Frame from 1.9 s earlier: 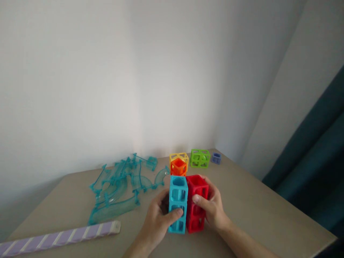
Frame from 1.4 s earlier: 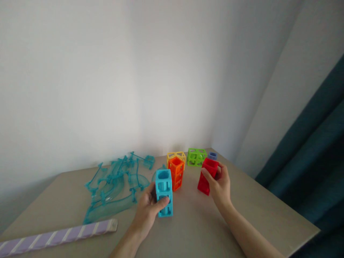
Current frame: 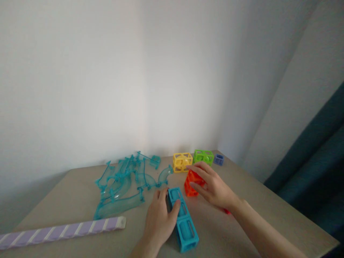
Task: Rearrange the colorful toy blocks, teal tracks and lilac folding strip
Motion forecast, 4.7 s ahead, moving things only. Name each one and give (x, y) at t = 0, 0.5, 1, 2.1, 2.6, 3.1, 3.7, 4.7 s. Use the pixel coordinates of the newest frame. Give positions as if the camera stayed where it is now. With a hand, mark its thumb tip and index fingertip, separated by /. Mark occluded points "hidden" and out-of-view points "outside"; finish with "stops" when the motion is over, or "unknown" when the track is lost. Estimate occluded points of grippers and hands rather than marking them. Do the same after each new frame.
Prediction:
light blue long block: (182, 219) (182, 216) (184, 211) (183, 210) (183, 210) (183, 210) (193, 213) (183, 204)
orange long block: (193, 184) (201, 199) stops
small dark blue block: (219, 160) (219, 160) (219, 160) (209, 153) (202, 149) stops
lilac folding strip: (60, 232) (60, 232) (60, 232) (60, 232) (60, 232) (60, 232) (60, 232) (23, 245)
left hand: (176, 198)/(171, 189) (175, 197)/(170, 188) (176, 192)/(170, 186) (170, 190)/(167, 186) (170, 191)/(170, 192) (152, 216)/(157, 218) (125, 191)/(128, 190) (119, 191)/(126, 191)
right hand: (194, 182)/(187, 167) (211, 230)/(199, 221) (211, 222)/(198, 203) (212, 161)/(209, 159) unknown

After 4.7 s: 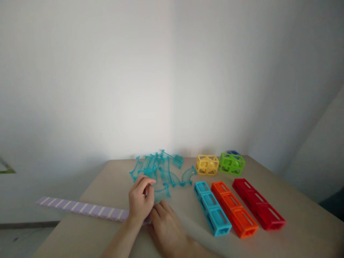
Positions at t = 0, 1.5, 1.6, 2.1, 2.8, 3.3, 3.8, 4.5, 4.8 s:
lilac folding strip: (97, 211) (121, 196) (122, 196) (117, 198) (118, 198) (119, 200) (119, 199) (118, 202) (118, 203)
left hand: (150, 184)/(156, 185) (158, 204)/(161, 197) (159, 204)/(161, 197) (157, 196)/(158, 190) (156, 197)/(158, 190) (158, 197)/(160, 190) (157, 197)/(159, 193) (156, 194)/(157, 191) (156, 194)/(157, 191)
right hand: (149, 223)/(147, 219) (168, 194)/(167, 208) (167, 194)/(167, 207) (169, 193)/(162, 207) (165, 198)/(160, 204) (162, 201)/(161, 194) (165, 195)/(164, 194) (164, 200)/(160, 203) (163, 200)/(162, 207)

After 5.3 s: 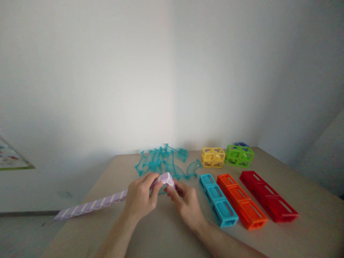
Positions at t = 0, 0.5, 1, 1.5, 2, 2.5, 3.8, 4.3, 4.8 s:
lilac folding strip: (118, 197) (122, 191) (121, 194) (120, 198) (116, 203) (104, 217) (115, 204) (117, 201) (115, 207)
left hand: (161, 183)/(160, 181) (158, 187)/(162, 186) (160, 184)/(163, 188) (162, 187)/(169, 181) (161, 190)/(163, 195) (159, 189)/(161, 196) (160, 189)/(162, 193) (161, 189)/(162, 193) (165, 187)/(166, 185)
right hand: (168, 187)/(165, 192) (176, 200)/(162, 197) (166, 203)/(163, 196) (164, 188)/(169, 188) (169, 182)/(168, 186) (164, 195)/(164, 189) (168, 188)/(169, 188) (168, 187)/(170, 193) (170, 186)/(172, 188)

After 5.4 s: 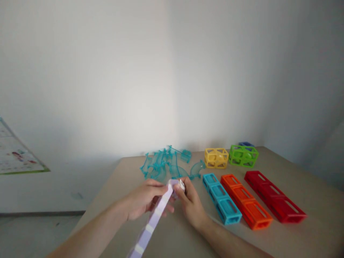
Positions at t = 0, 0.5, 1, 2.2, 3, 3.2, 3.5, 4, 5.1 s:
lilac folding strip: (152, 224) (164, 211) (168, 214) (171, 221) (183, 218) (182, 218) (181, 217) (179, 216) (179, 223)
left hand: (171, 189)/(175, 199) (173, 185)/(176, 198) (175, 190)/(175, 200) (166, 183)/(170, 188) (159, 185)/(166, 186) (163, 188)/(167, 183) (162, 183)/(166, 184) (166, 183)/(167, 184) (167, 190)/(167, 184)
right hand: (177, 185)/(176, 190) (179, 184)/(180, 187) (174, 182)/(177, 192) (170, 192)/(161, 207) (169, 200)/(164, 211) (170, 196)/(165, 210) (171, 195)/(165, 209) (172, 196)/(168, 210) (170, 199)/(164, 215)

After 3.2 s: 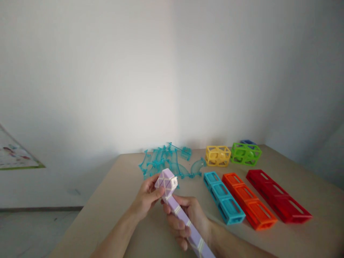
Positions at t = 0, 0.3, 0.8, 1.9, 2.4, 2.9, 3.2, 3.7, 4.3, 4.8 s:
lilac folding strip: (183, 218) (182, 218) (181, 217) (180, 223) (187, 225) (193, 231) (190, 225) (186, 234) (181, 228) (182, 231)
left hand: (163, 187)/(167, 181) (163, 182)/(166, 182) (166, 182)/(168, 182) (167, 189)/(168, 182) (164, 201)/(168, 193) (159, 207)/(164, 200) (159, 185)/(161, 180) (167, 186)/(167, 186) (160, 185)/(164, 190) (166, 186)/(165, 187)
right hand: (170, 194)/(166, 210) (171, 194)/(165, 208) (172, 195)/(169, 210) (171, 197)/(164, 214) (169, 205)/(166, 219) (169, 212)/(166, 227) (169, 201)/(164, 219) (164, 216)/(161, 219) (167, 213)/(161, 225) (163, 209)/(163, 218)

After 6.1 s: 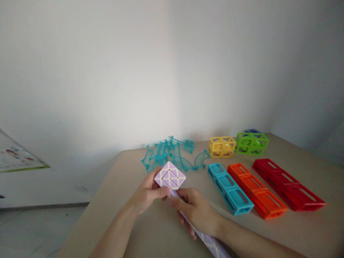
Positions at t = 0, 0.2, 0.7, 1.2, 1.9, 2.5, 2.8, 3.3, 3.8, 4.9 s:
lilac folding strip: (195, 229) (196, 229) (192, 222) (194, 215) (196, 217) (196, 217) (195, 216) (190, 214) (192, 216) (189, 217)
left hand: (171, 188)/(171, 172) (169, 187)/(170, 174) (168, 188)/(169, 174) (171, 189)/(171, 175) (169, 187)/(168, 173) (169, 188)/(168, 173) (167, 184)/(167, 172) (168, 179)/(166, 172) (172, 183)/(171, 180) (176, 181)/(175, 176)
right hand: (169, 196)/(169, 206) (170, 197)/(169, 205) (172, 194)/(171, 205) (176, 193)/(169, 206) (177, 194)/(170, 207) (176, 193)/(172, 206) (176, 193)/(172, 208) (174, 190)/(173, 202) (174, 190)/(169, 202) (171, 192)/(173, 204)

